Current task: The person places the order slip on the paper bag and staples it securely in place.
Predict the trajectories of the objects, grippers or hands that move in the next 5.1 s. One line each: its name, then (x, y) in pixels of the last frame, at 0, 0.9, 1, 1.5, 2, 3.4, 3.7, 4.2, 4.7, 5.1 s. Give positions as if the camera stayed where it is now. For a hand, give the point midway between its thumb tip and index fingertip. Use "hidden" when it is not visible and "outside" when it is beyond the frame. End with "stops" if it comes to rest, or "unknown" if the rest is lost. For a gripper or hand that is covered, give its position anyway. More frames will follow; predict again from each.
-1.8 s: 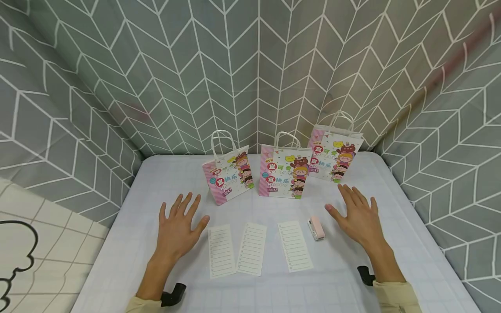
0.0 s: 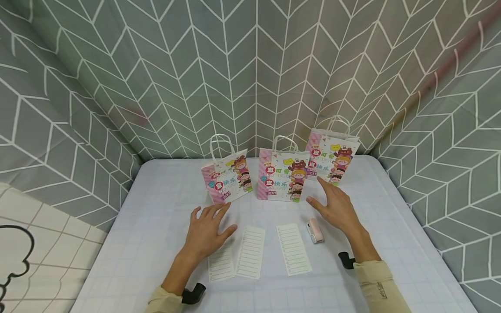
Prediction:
pink and white cartoon paper bag: (282, 176) (282, 176) (282, 176) (282, 176) (282, 176) (280, 178) (280, 179) (279, 182) (276, 186) (276, 187)
left hand: (231, 217) (243, 227) (244, 227) (248, 231) (250, 234) (250, 237) (249, 238) (249, 233) (249, 230) (252, 230)
right hand: (313, 189) (307, 185) (307, 185) (304, 180) (303, 179) (300, 180) (299, 181) (298, 185) (296, 187) (295, 188)

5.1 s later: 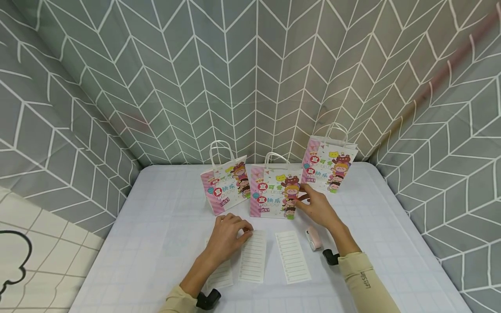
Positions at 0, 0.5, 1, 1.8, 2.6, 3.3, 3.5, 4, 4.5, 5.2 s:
pink and white cartoon paper bag: (275, 192) (275, 193) (276, 196) (274, 198) (269, 200) (266, 203) stops
white lined order slip: (254, 256) (256, 250) (257, 241) (262, 228) (264, 215) (266, 213) (266, 212) (266, 209) stops
left hand: (250, 236) (251, 232) (252, 226) (254, 222) (255, 210) (258, 203) (259, 200) (258, 194) (257, 189) (254, 183)
right hand: (294, 194) (294, 196) (295, 198) (293, 199) (288, 201) (286, 203) (285, 204) stops

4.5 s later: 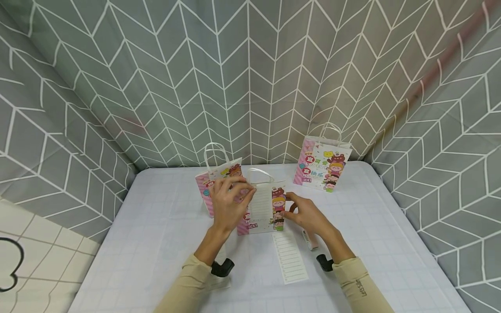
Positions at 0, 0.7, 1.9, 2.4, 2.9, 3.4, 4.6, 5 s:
right hand: (280, 206) (279, 206) (268, 185) (269, 185) (268, 185) (277, 182) (313, 232) (312, 239)

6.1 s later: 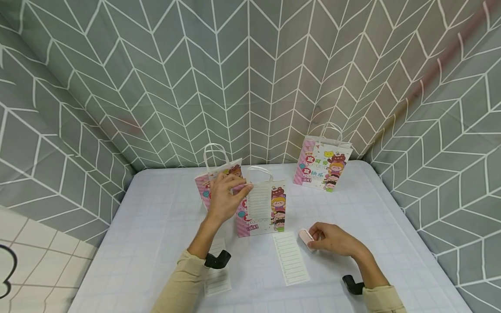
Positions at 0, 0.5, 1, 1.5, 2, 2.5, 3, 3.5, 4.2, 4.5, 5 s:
small pink stapler: (307, 239) (308, 228) (306, 217) (304, 209) (302, 199) (300, 194) (299, 180) (289, 165) (268, 170) (265, 173) (257, 178)
right hand: (308, 243) (307, 232) (304, 221) (302, 212) (302, 200) (303, 190) (302, 177) (290, 162) (267, 167) (263, 170) (254, 175)

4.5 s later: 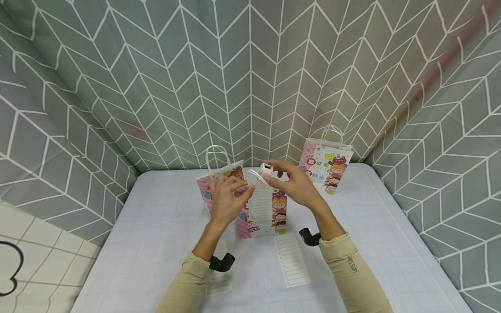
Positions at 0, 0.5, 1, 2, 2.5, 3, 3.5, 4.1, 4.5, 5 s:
small pink stapler: (265, 174) (257, 178) (260, 180) (260, 181) stops
right hand: (263, 171) (255, 176) (258, 178) (259, 181) (259, 182) (259, 187) stops

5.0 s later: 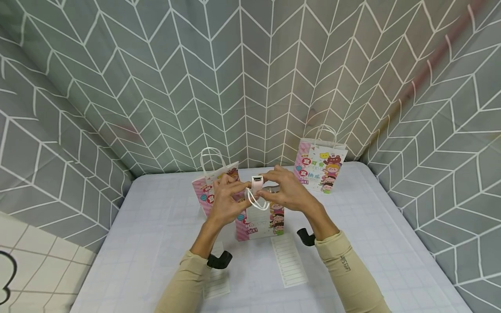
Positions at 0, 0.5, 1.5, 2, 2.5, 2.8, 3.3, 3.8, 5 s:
pink and white cartoon paper bag: (260, 212) (259, 212) (261, 207) (261, 207) (261, 204) (261, 203) (260, 202) (259, 202) (268, 196)
white lined order slip: (258, 211) (259, 211) (261, 207) (261, 206) (261, 202) (261, 201) (260, 201) (259, 201) (268, 194)
small pink stapler: (257, 184) (257, 184) (262, 180) (263, 178) (278, 165) (286, 165) (296, 170) (308, 191) (334, 220)
left hand: (253, 192) (254, 192) (248, 187) (247, 188) (245, 186) (245, 185) (244, 185) (243, 185) (251, 182)
right hand: (255, 190) (255, 189) (260, 186) (260, 182) (278, 169) (286, 166) (297, 169) (307, 189) (333, 218)

